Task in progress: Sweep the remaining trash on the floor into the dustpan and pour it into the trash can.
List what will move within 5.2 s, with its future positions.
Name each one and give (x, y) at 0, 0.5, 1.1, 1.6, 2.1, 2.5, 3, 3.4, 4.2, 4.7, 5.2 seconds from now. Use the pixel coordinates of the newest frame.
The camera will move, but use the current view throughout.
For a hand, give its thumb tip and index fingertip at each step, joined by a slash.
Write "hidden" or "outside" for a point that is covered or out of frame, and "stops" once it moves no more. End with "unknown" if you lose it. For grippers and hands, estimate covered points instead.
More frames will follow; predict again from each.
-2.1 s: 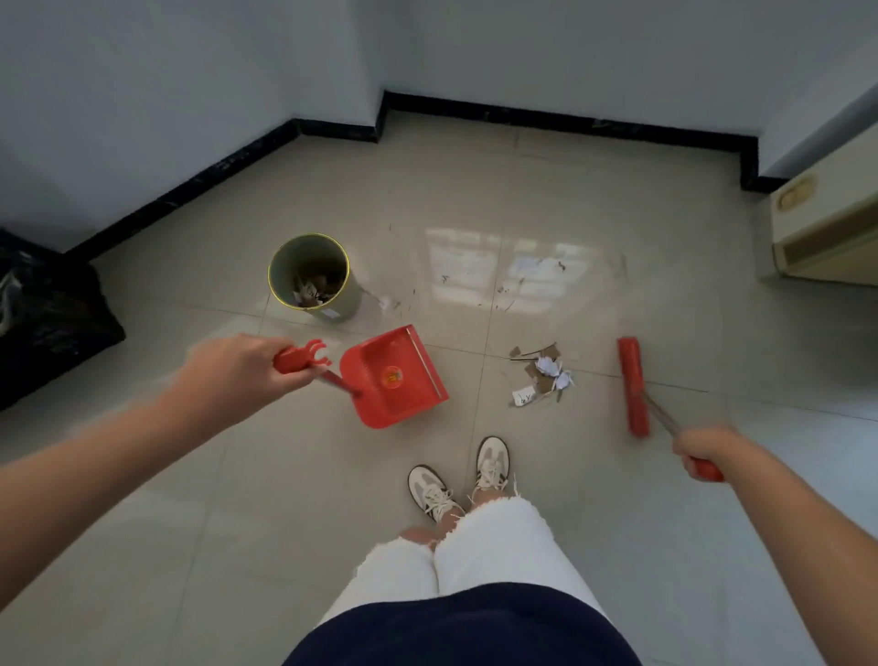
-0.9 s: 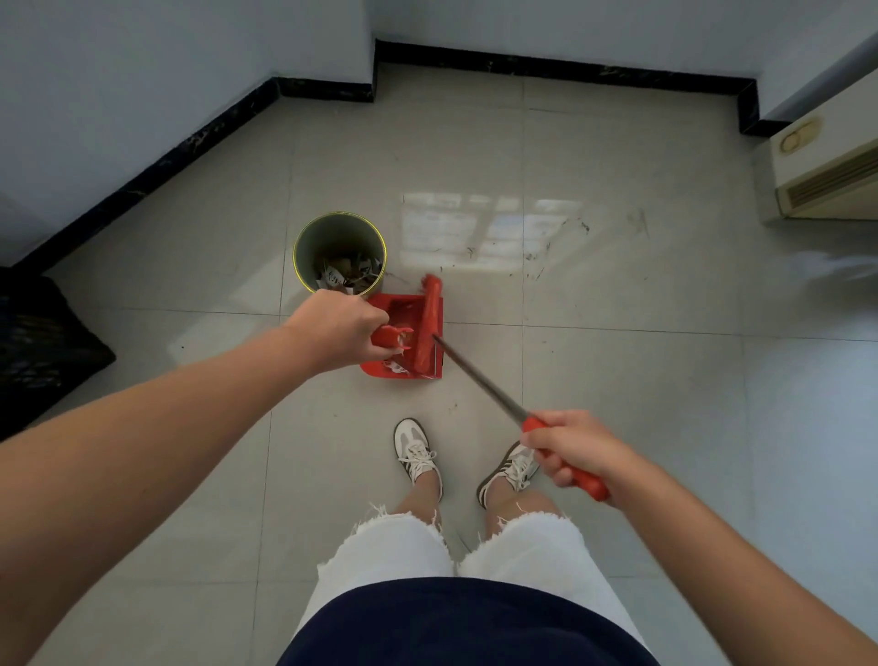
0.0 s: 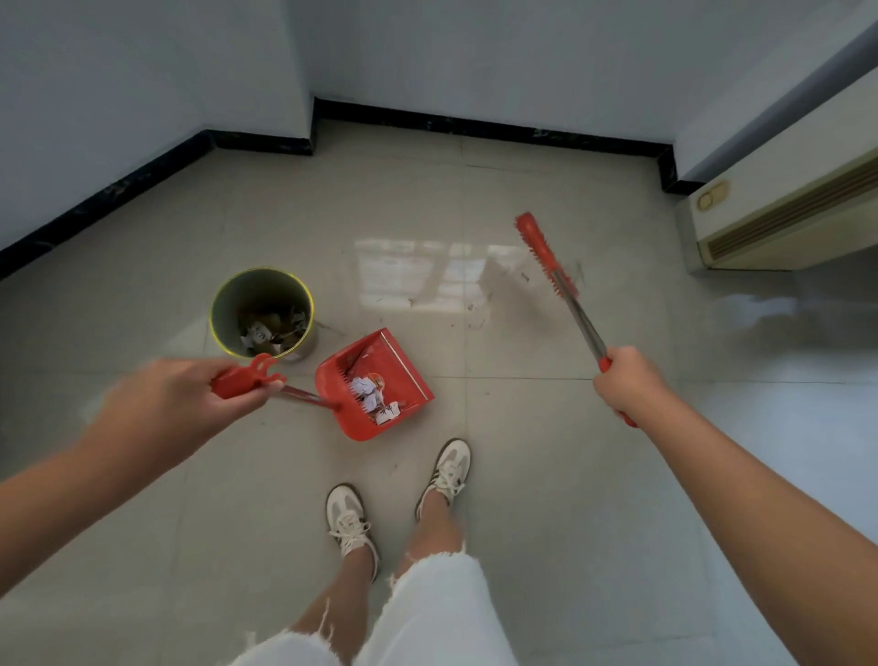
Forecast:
red long-handled dustpan: (370, 384) (420, 298) (305, 396) (224, 450) (191, 470) (188, 479) (147, 481) (143, 494) (154, 472) (127, 480) (131, 522)
red broom with metal handle: (568, 295) (541, 283) (464, 400) (424, 424) (256, 478) (351, 455) (342, 448) (243, 486) (328, 355) (258, 490) (365, 431)
pile of paper and cardboard scraps: (370, 395) (398, 332) (323, 410) (260, 451) (246, 453) (254, 466) (220, 464) (230, 465) (236, 451) (238, 455) (252, 469)
left hand: (285, 386)/(238, 408) (371, 322)/(324, 336) (203, 433)/(134, 447) (180, 452)/(125, 459) (154, 447)/(95, 455) (70, 526)/outside (52, 537)/outside (66, 525)/outside (76, 510)/outside (78, 502)/outside (63, 600)/(2, 632)
right hand: (612, 379)/(603, 376) (568, 381)/(565, 359) (591, 536)/(545, 481) (467, 524)/(462, 519) (342, 586)/(330, 548) (463, 590)/(432, 520) (392, 553)/(391, 532) (354, 568)/(329, 542) (398, 424)/(378, 387) (380, 572)/(339, 519) (552, 559)/(494, 484)

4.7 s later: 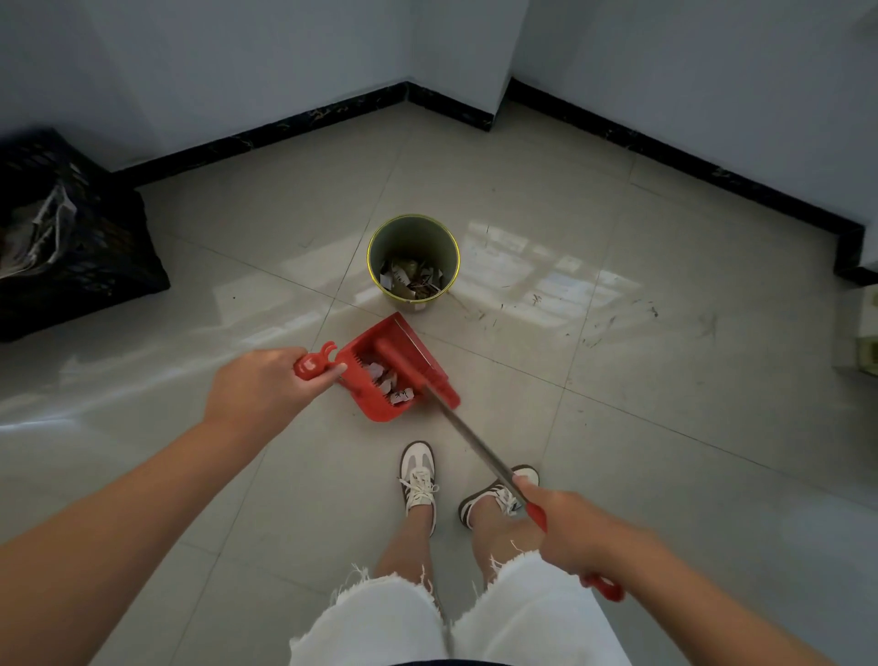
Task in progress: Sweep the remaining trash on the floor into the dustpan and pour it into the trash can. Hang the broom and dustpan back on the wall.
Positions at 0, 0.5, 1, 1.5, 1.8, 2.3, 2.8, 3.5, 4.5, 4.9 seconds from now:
red long-handled dustpan: (384, 368) (393, 404) (490, 386) (414, 296) (417, 285) (406, 274) (457, 280) (556, 413) (526, 372) (499, 361)
red broom with metal handle: (454, 419) (571, 404) (663, 432) (577, 434) (535, 426) (544, 416) (582, 420) (663, 400) (550, 380) (545, 369)
pile of paper and cardboard scraps: (386, 382) (398, 393) (511, 337) (445, 264) (425, 269) (408, 280) stops
left hand: (342, 371)/(293, 393) (338, 446)/(284, 451) (187, 412)/(180, 449) (82, 457)/(118, 501) (88, 475)/(119, 507) (200, 526)/(187, 559) (80, 478)/(126, 527) (583, 363)/(522, 362) (538, 422)/(571, 391) (531, 424)/(565, 397)
right hand: (564, 534)/(518, 472) (769, 592)/(705, 499) (800, 595)/(746, 518) (742, 570)/(688, 499) (685, 546)/(642, 476) (674, 529)/(639, 464) (707, 553)/(668, 483) (721, 500)/(733, 485) (603, 443)/(604, 435) (595, 446)/(591, 441)

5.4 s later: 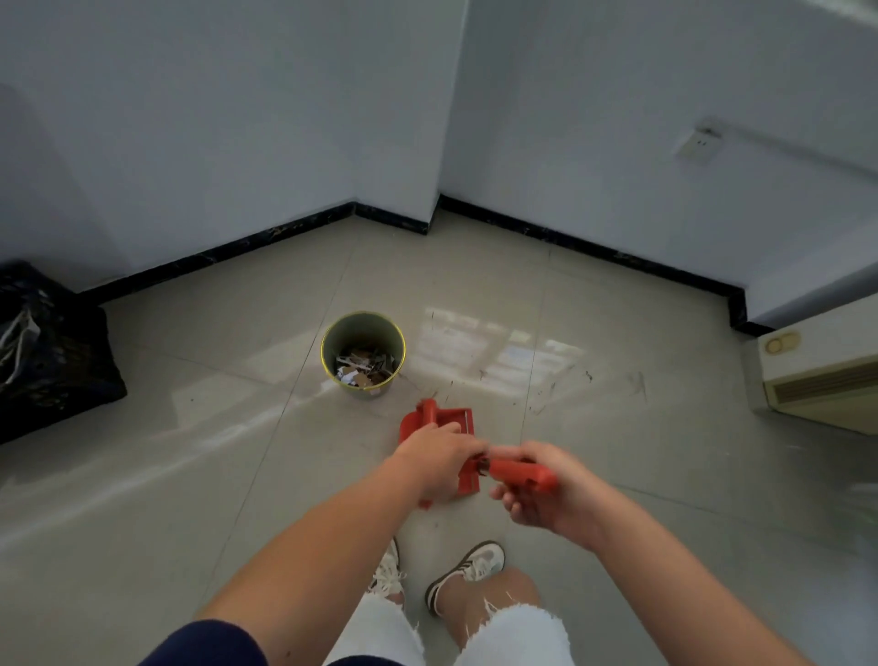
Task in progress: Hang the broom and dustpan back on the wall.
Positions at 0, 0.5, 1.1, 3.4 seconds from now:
red long-handled dustpan: (442, 442) (550, 437) (658, 240) hidden
red broom with metal handle: (483, 464) (594, 355) (719, 68) outside
left hand: (463, 473)/(494, 453) (569, 328)/(577, 321) (638, 44)/(654, 52) unknown
right hand: (501, 456)/(487, 466) (617, 286)/(623, 264) outside outside

